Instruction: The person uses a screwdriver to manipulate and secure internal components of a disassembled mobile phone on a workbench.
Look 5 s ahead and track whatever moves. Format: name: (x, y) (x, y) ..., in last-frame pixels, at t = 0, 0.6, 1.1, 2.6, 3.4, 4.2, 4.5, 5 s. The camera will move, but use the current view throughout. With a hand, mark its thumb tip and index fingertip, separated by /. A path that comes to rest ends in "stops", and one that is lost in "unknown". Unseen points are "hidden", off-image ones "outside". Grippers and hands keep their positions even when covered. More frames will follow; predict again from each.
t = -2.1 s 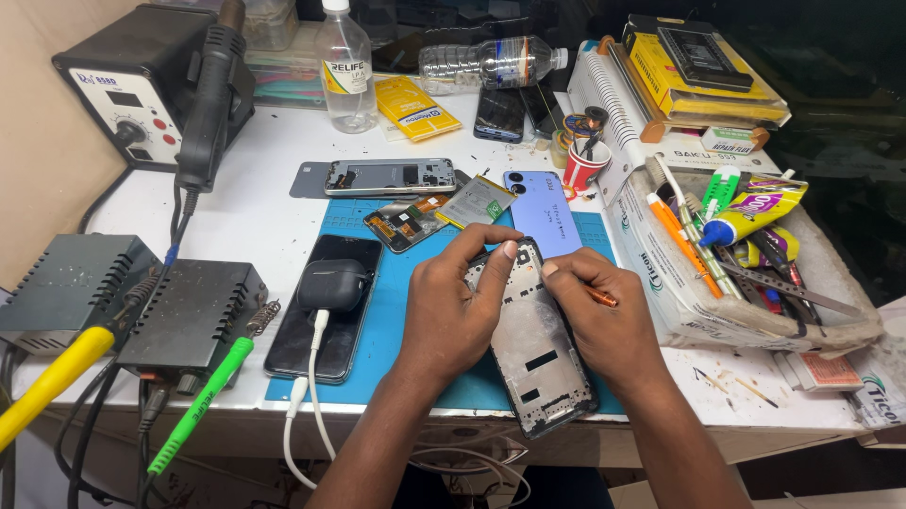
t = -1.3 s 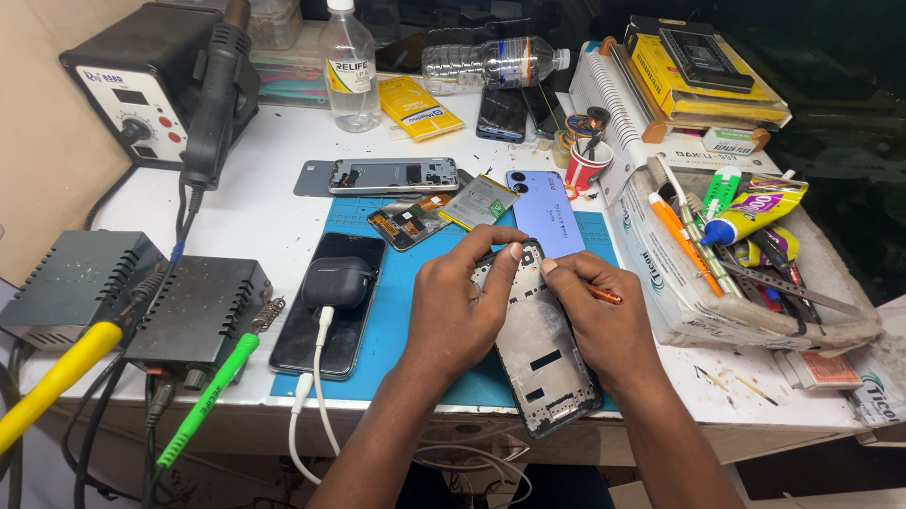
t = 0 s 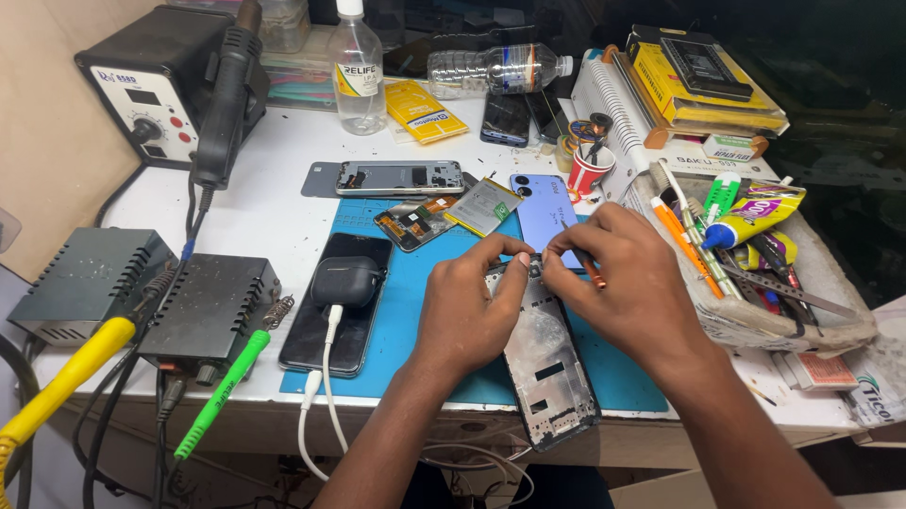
copper and black precision screwdriver: (586, 264) (614, 289) (602, 245) (597, 253) stops
left hand: (524, 259)/(524, 255) (520, 266)/(508, 264) (522, 271)/(504, 273) (519, 268)/(504, 284) stops
right hand: (549, 264)/(559, 251) (593, 297)/(584, 276) (584, 250)/(584, 241) (583, 253)/(581, 253) (579, 256)/(579, 252) (579, 255)/(578, 251) (580, 253)/(579, 251) (583, 247)/(580, 250)

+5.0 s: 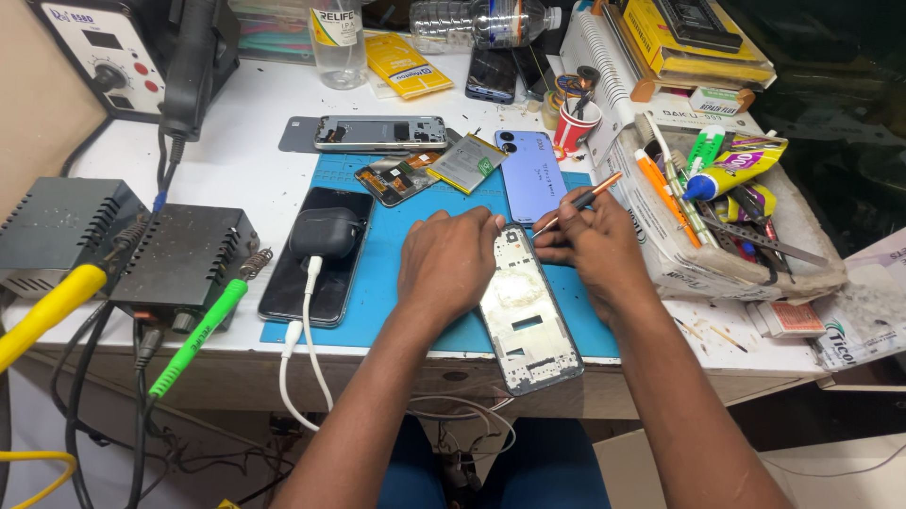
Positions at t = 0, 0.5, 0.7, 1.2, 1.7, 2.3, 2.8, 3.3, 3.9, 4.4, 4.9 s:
silver phone midframe with black rim: (521, 308) (519, 310) (519, 310) (517, 315) (515, 318) (524, 261) (442, 251) (426, 262) (439, 250) (464, 281) (471, 290)
copper and black precision screwdriver: (576, 205) (577, 208) (571, 205) (567, 203) (605, 193) (606, 213) (543, 266) (570, 306) stops
left hand: (500, 220)/(487, 240) (500, 223)/(489, 241) (500, 223)/(489, 245) (500, 223)/(491, 244) (503, 225)/(491, 245) (449, 203)/(466, 194) (493, 247)/(449, 188) (467, 277)/(434, 222) (478, 272)/(454, 214) (495, 286)/(479, 228) (500, 294)/(486, 236)
right hand: (563, 202)/(561, 206) (566, 203)/(562, 208) (559, 201)/(555, 207) (556, 195)/(550, 211) (600, 190)/(591, 182) (590, 207)/(581, 224) (524, 256)/(509, 273) (545, 301)/(538, 288) (543, 302)/(546, 301) stops

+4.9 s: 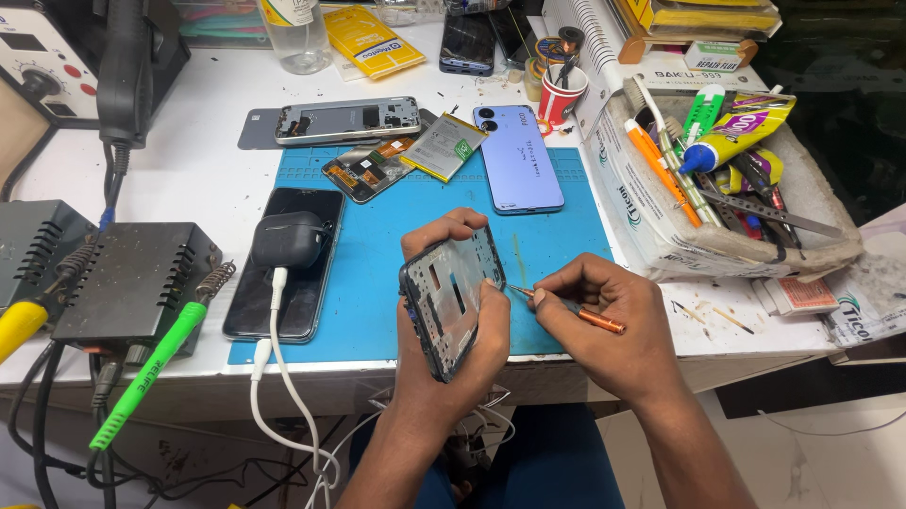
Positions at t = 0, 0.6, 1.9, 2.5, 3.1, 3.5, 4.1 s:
silver phone midframe with black rim: (453, 296) (444, 289) (437, 285) (437, 286) (437, 286) (440, 306) (456, 338)
copper and black precision screwdriver: (569, 307) (561, 312) (564, 310) (564, 310) (566, 308) (571, 290) (565, 281)
left hand: (487, 297)/(466, 234) (483, 292)/(454, 232) (481, 288)/(447, 229) (482, 287)/(447, 228) (483, 289)/(448, 229) (485, 292)/(447, 246) (500, 301)/(468, 276)
right hand: (541, 301)/(543, 298) (531, 301)/(536, 300) (535, 299)/(540, 299) (534, 300)/(539, 300) (538, 298)/(543, 298) (536, 282)/(529, 268) (528, 284)/(529, 276)

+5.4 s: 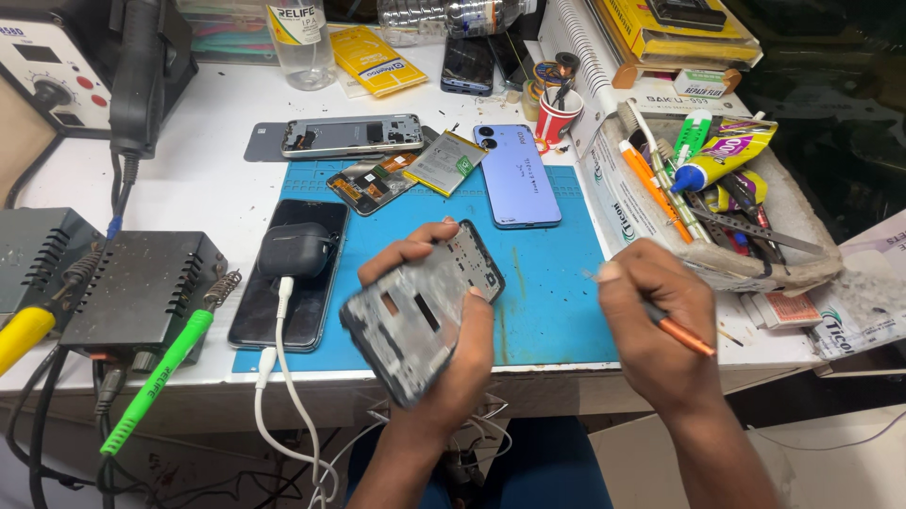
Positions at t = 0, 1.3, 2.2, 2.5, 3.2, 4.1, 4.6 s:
silver phone midframe with black rim: (423, 308) (412, 265) (413, 263) (415, 260) (411, 267) stops
copper and black precision screwdriver: (651, 312) (552, 319) (548, 316) (545, 316) (551, 323) (551, 330) (548, 330)
left hand: (474, 298)/(426, 251) (461, 280)/(422, 227) (462, 279)/(423, 227) (461, 277)/(423, 222) (461, 277)/(420, 227) (459, 282)/(418, 232) (459, 285)/(423, 234)
right hand: (604, 271)/(610, 303) (523, 306)/(524, 308) (517, 302)/(522, 304) (518, 303)/(523, 306) (524, 309)/(532, 309) (520, 313)/(527, 314) (518, 315)/(525, 314)

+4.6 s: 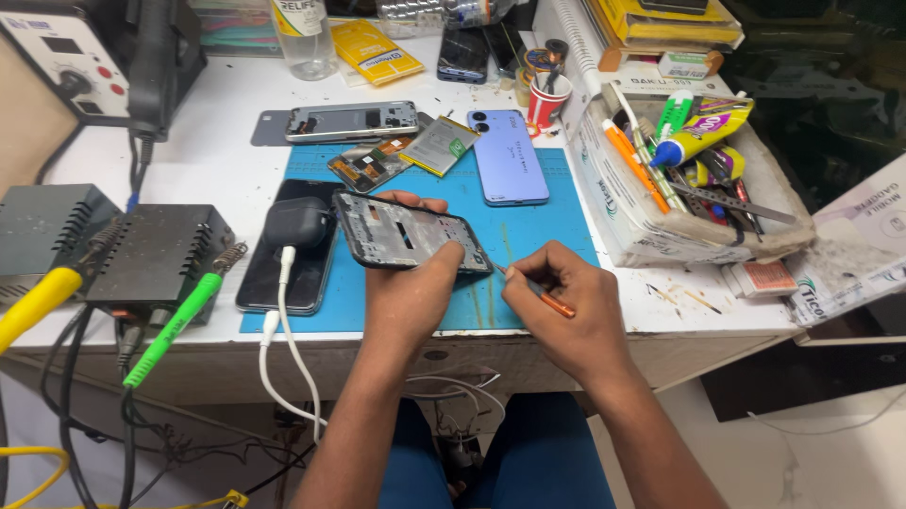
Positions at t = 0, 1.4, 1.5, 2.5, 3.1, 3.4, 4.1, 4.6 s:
silver phone midframe with black rim: (409, 235) (414, 253) (414, 253) (424, 242) (427, 237) stops
copper and black precision screwdriver: (535, 290) (542, 248) (540, 249) (563, 247) (540, 260) (538, 259) (528, 262) (529, 260)
right hand: (508, 275)/(515, 276) (514, 246)/(511, 234) (507, 245)/(504, 234) (541, 228)/(527, 210) (520, 248)/(519, 252) (519, 248)/(519, 253) (507, 256)/(511, 250) (508, 249)/(514, 252)

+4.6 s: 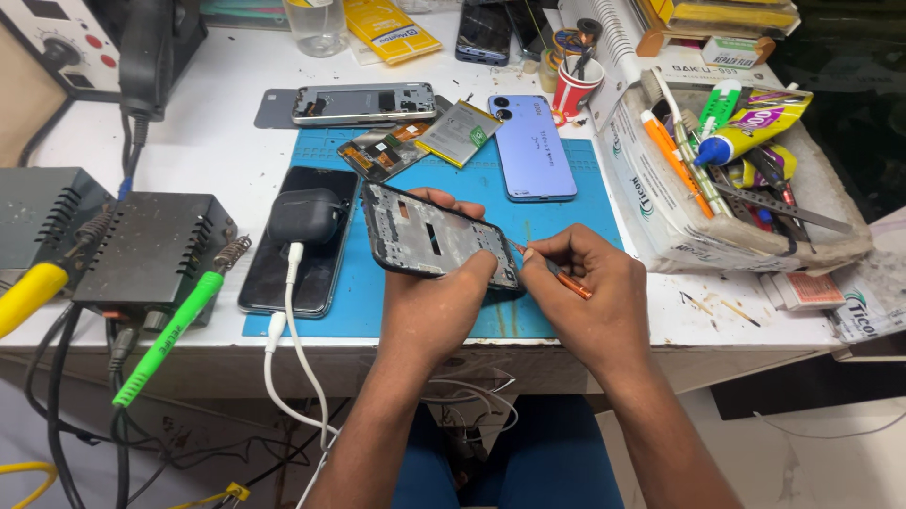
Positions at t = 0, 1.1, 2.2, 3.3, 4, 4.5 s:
copper and black precision screwdriver: (552, 269) (554, 267) (559, 264) (584, 207) (564, 204) (559, 213)
right hand: (530, 257)/(535, 259) (531, 256)/(536, 260) (528, 257)/(532, 249) (554, 211)/(543, 214) (537, 212)/(537, 206) (536, 220)/(534, 217)

